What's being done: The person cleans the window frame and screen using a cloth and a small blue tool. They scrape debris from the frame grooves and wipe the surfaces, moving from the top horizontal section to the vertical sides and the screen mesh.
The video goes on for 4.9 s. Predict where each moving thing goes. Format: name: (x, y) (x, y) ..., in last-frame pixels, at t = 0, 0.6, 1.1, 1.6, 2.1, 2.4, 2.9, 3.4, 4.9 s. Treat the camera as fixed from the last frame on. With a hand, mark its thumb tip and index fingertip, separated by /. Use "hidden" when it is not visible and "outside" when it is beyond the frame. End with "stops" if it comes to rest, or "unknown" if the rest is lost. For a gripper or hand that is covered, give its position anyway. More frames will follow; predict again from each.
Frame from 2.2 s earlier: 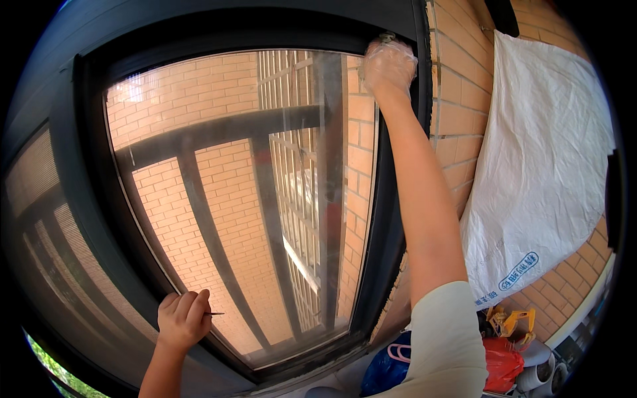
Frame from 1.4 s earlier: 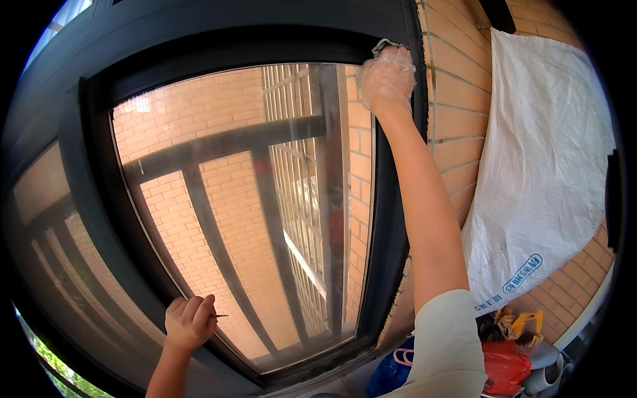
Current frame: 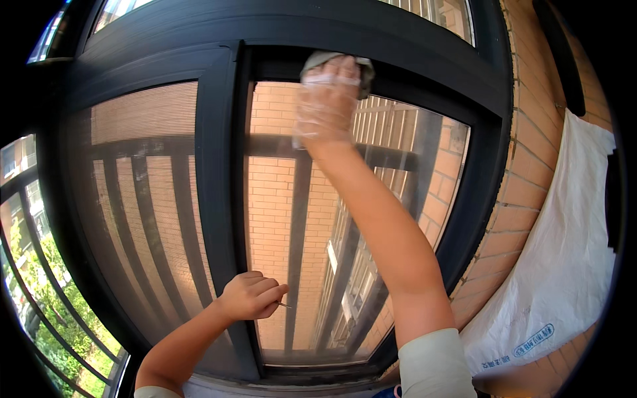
gray-green cleaning cloth: (339, 68) (286, 57) (438, 91) (278, 68) (423, 94) (482, 119) (438, 116) (393, 265) (333, 336)
small blue-handled metal scraper tool: (281, 303) (286, 299) (288, 298) (287, 297) (286, 295) (281, 294) (275, 293) (299, 307) (295, 319)
left hand: (273, 292)/(283, 290) (276, 288)/(283, 284) (278, 286)/(286, 281) (278, 288)/(284, 283) (276, 283)/(284, 279) (273, 283)/(281, 279) (266, 283)/(274, 279) (327, 281)/(328, 267) (314, 318)/(316, 318)
right hand: (314, 85)/(324, 67) (267, 78)/(271, 61) (435, 106)/(434, 83) (294, 59)/(288, 51) (439, 85)/(433, 80) (492, 117)/(488, 108) (448, 118)/(448, 102) (406, 258)/(385, 230) (334, 328)/(327, 327)

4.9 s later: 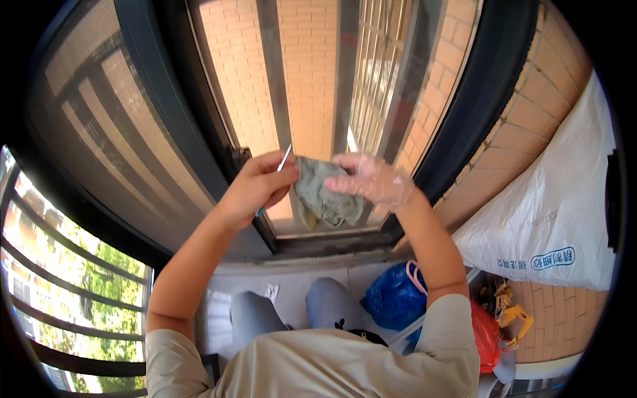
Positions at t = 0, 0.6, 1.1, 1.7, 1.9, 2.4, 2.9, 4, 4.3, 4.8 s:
gray-green cleaning cloth: (324, 194) (321, 184) (316, 217) (500, 53) hidden hidden hidden hidden hidden hidden
small blue-handled metal scraper tool: (277, 175) (289, 199) (283, 196) (253, 210) (236, 226) (186, 292) (186, 288) (78, 250) stops
left hand: (299, 172)/(303, 171) (312, 198)/(313, 195) (304, 196)/(309, 192) (278, 210)/(282, 212) (257, 225)/(260, 227) (197, 288)/(197, 287) (197, 282)/(196, 280) (79, 240)/(77, 235) stops
right hand: (323, 183)/(319, 184) (322, 167)/(316, 153) (328, 228)/(315, 188) (506, 49)/(513, 47) unknown

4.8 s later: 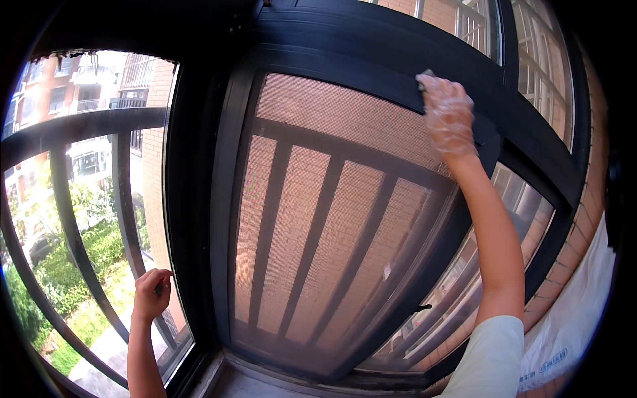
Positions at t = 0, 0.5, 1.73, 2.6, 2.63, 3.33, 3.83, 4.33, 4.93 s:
gray-green cleaning cloth: (426, 80) (305, 41) (238, 194) (225, 315) (224, 320) (238, 342) (242, 357) (235, 342) (246, 350)
small blue-handled metal scraper tool: (159, 288) (164, 290) (163, 317) outside outside outside outside outside outside
left hand: (165, 279)/(169, 275) (167, 287)/(174, 278) (170, 303)/(173, 298) (295, 396)/(295, 393) (294, 397)/(295, 394) (299, 397)/(298, 394) (301, 394)/(302, 391) (303, 397)/(304, 394) outside/(300, 397)
right hand: (432, 95)/(422, 77) (303, 57)/(290, 44) (221, 218)/(209, 216) (225, 330)/(225, 328) (224, 334)/(225, 332) (242, 353)/(236, 347) (254, 368)/(254, 364) (241, 353)/(238, 346) (245, 359)/(245, 354)

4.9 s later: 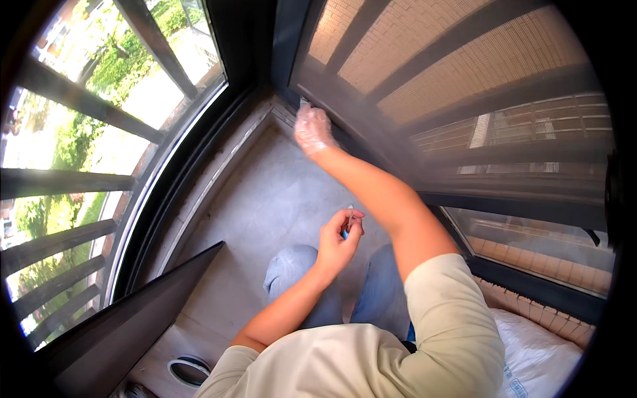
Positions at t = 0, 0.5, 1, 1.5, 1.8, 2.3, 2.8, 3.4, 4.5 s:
gray-green cleaning cloth: (306, 105) (353, 149) (359, 199) (368, 171) (404, 199) (492, 194) (569, 272) hidden hidden
small blue-handled metal scraper tool: (347, 227) (357, 246) (356, 232) (333, 225) (334, 222) (337, 211) (345, 210) stops
left hand: (359, 222)/(362, 217) (370, 241)/(373, 237) (364, 229)/(367, 225) (347, 220)/(349, 216) (347, 216)/(350, 212) (349, 207)/(351, 203) (355, 207)/(357, 204) (362, 204)/(363, 203) (361, 204)/(363, 204)
right hand: (299, 120)/(303, 112) (354, 163)/(354, 157) (364, 193)/(356, 186) (380, 167)/(374, 157) (411, 194)/(401, 185) (504, 202)/(485, 184) (579, 275)/(585, 251) unknown

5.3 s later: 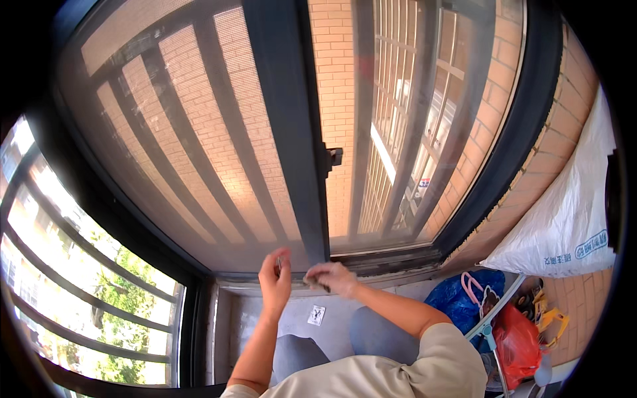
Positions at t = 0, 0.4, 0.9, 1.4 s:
gray-green cleaning cloth: (317, 282) (358, 185) (368, 173) (353, 186)
small blue-handled metal scraper tool: (277, 270) (292, 242) (289, 239) (290, 237)
left hand: (285, 264)/(286, 254) (299, 237)/(295, 220) (296, 234)/(292, 217) (297, 232)/(292, 217)
right hand: (315, 278)/(311, 279) (342, 175)/(346, 166) (365, 158)/(359, 153) (346, 187)/(347, 171)

